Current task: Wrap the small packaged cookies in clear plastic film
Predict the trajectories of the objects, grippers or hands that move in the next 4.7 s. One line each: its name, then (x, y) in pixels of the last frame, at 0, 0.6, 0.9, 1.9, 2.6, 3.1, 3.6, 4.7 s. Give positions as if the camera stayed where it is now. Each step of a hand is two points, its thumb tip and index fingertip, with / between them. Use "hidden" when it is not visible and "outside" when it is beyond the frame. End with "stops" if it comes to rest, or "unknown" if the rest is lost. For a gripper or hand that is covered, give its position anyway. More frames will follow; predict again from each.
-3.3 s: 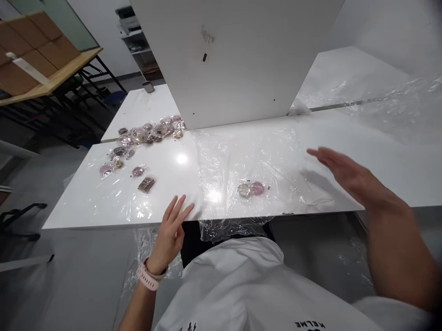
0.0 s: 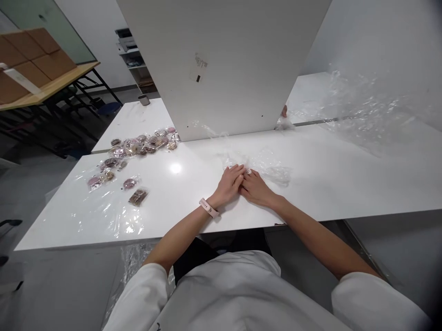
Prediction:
clear plastic film sheet: (252, 167) (245, 164) (238, 166) (237, 168) (239, 159) (289, 118) hidden hidden
clear plastic film sheet: hidden hidden hidden hidden hidden hidden (354, 128) (274, 171)
left hand: (240, 174)/(246, 169) (244, 187)/(248, 178) (236, 184)/(243, 176) (229, 162)/(226, 159) (219, 165)/(224, 162) (220, 163)/(225, 162) (219, 163)/(224, 161) (213, 208)/(213, 191)
right hand: (236, 185)/(231, 182) (259, 183)/(255, 174) (243, 189)/(236, 173) (241, 171)/(242, 167) (244, 166)/(240, 153) (291, 118)/(299, 112) (330, 135)/(335, 136) (352, 149)/(345, 150)

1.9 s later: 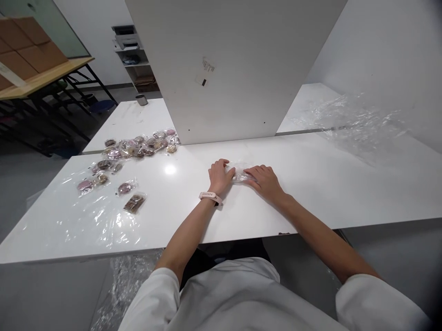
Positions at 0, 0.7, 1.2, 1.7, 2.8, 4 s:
clear plastic film sheet: (240, 174) (242, 165) (290, 125) hidden hidden hidden
clear plastic film sheet: hidden hidden hidden (353, 138) (278, 179) (264, 193)
left hand: (232, 168)/(229, 164) (222, 170)/(226, 167) (222, 169)/(228, 167) (221, 169)/(227, 167) (215, 215)/(215, 198) (187, 210)/(186, 202)
right hand: (244, 177)/(244, 173) (246, 172)/(243, 159) (292, 125)/(300, 120) (329, 144)/(333, 144) (353, 159)/(345, 159) unknown

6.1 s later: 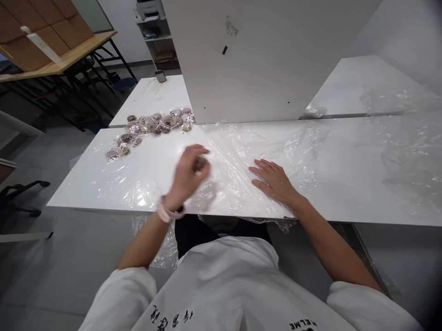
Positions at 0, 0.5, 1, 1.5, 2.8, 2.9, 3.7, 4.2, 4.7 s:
clear plastic film sheet: (249, 170) (249, 170) (246, 169) (244, 163) (255, 168) (254, 167) (263, 166) (263, 166) (247, 164)
brown rectangular packaged cookie: (200, 165) (239, 187) (222, 187) (222, 187) (224, 184) (222, 181) hidden hidden hidden
purple round packaged cookie: hidden (249, 189) (249, 188) (249, 188) (240, 181) (243, 178) (242, 175) (243, 181) hidden
left hand: (206, 166)/(208, 154) (238, 192)/(245, 185) (222, 213)/(223, 210) (205, 180)/(207, 176) (216, 181)/(219, 180) (217, 172)/(215, 175) (238, 184)/(239, 170) (239, 189)/(240, 175) (225, 188)/(232, 176)
right hand: (253, 181)/(249, 171) (299, 205)/(296, 191) (285, 217)/(279, 213) (258, 146)/(258, 147) (245, 183)/(239, 179) (243, 173)/(240, 172) (234, 190)/(227, 182) (264, 180)/(261, 167) (237, 201)/(225, 180)

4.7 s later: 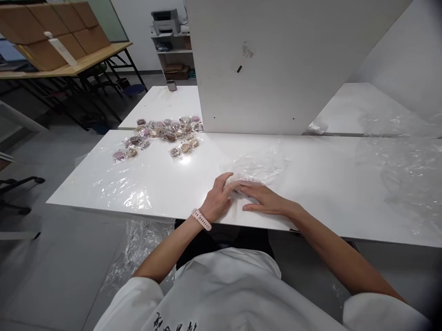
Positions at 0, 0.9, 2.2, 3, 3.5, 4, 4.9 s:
clear plastic film sheet: (254, 173) (241, 171) hidden hidden hidden hidden hidden
clear plastic film sheet: hidden hidden hidden (405, 181) (285, 191) (236, 176) (261, 208)
crumpled pile of clear film: (407, 179) (407, 179) (407, 179) outside outside (381, 173) (381, 166)
left hand: (232, 195)/(240, 183) (236, 170)/(232, 168) (223, 159)/(226, 158) (222, 159)/(225, 158) (259, 194)/(254, 177) (212, 186)/(207, 175) (304, 284)/(308, 282)
right hand: (244, 209)/(232, 188) (247, 169)/(247, 164) unknown

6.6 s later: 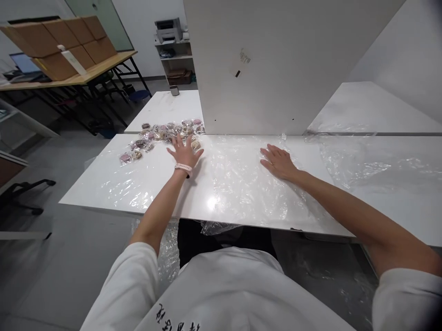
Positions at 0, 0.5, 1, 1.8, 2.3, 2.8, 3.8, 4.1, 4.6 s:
dark round packaged cookie: (178, 153) (178, 153) (178, 153) (178, 153) (178, 153) (249, 205) (246, 209) (246, 209) (248, 196)
golden round packaged cookie: hidden hidden (278, 195) (276, 204) (276, 204) (270, 209) (263, 210) (266, 213) (269, 197)
left hand: (203, 151)/(193, 139) (189, 152)/(187, 154) (274, 195)/(272, 185) (211, 215)/(215, 214) (221, 220)/(230, 204) (252, 226)/(260, 194) (247, 203)/(244, 206) (245, 203)/(249, 207) (248, 194)/(241, 200)
right hand: (261, 159)/(261, 150) (263, 160)/(261, 152) (263, 161)/(261, 152) (305, 239)/(294, 225) (311, 222)/(304, 222) (280, 219)/(281, 222) (262, 224)/(254, 207) (269, 218)/(257, 206) (269, 200)/(264, 200)

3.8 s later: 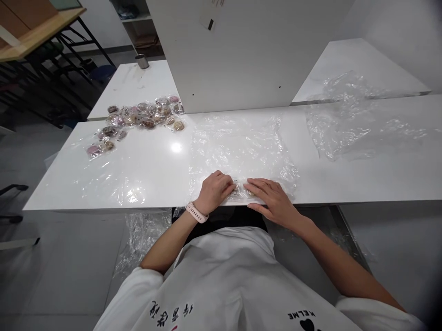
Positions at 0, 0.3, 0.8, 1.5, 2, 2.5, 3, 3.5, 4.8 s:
clear plastic film sheet: (242, 161) (242, 160) (240, 153) (239, 153) (235, 153) (226, 150) (224, 152) (216, 149) (214, 149)
dark round packaged cookie: (235, 189) (234, 190) (235, 177) (233, 171) (236, 174) (229, 167) (231, 167) hidden hidden
golden round packaged cookie: (249, 189) (252, 192) (255, 176) (250, 173) (250, 173) (244, 164) (246, 165) hidden hidden
left hand: (234, 184)/(231, 188) (232, 185)/(236, 188) (234, 175)/(228, 182) (202, 176)/(209, 167) (234, 184)/(238, 171) (226, 162)/(219, 158) (227, 170)/(227, 165) (242, 167)/(240, 150) (250, 177)/(248, 157)
right hand: (250, 203)/(241, 187) (256, 196)/(244, 186) (256, 178)/(252, 178) (254, 179)/(249, 169) (255, 181)/(248, 169) (246, 157)/(249, 158) (249, 166)/(246, 163) (247, 148)/(255, 157) (236, 155)/(233, 158)

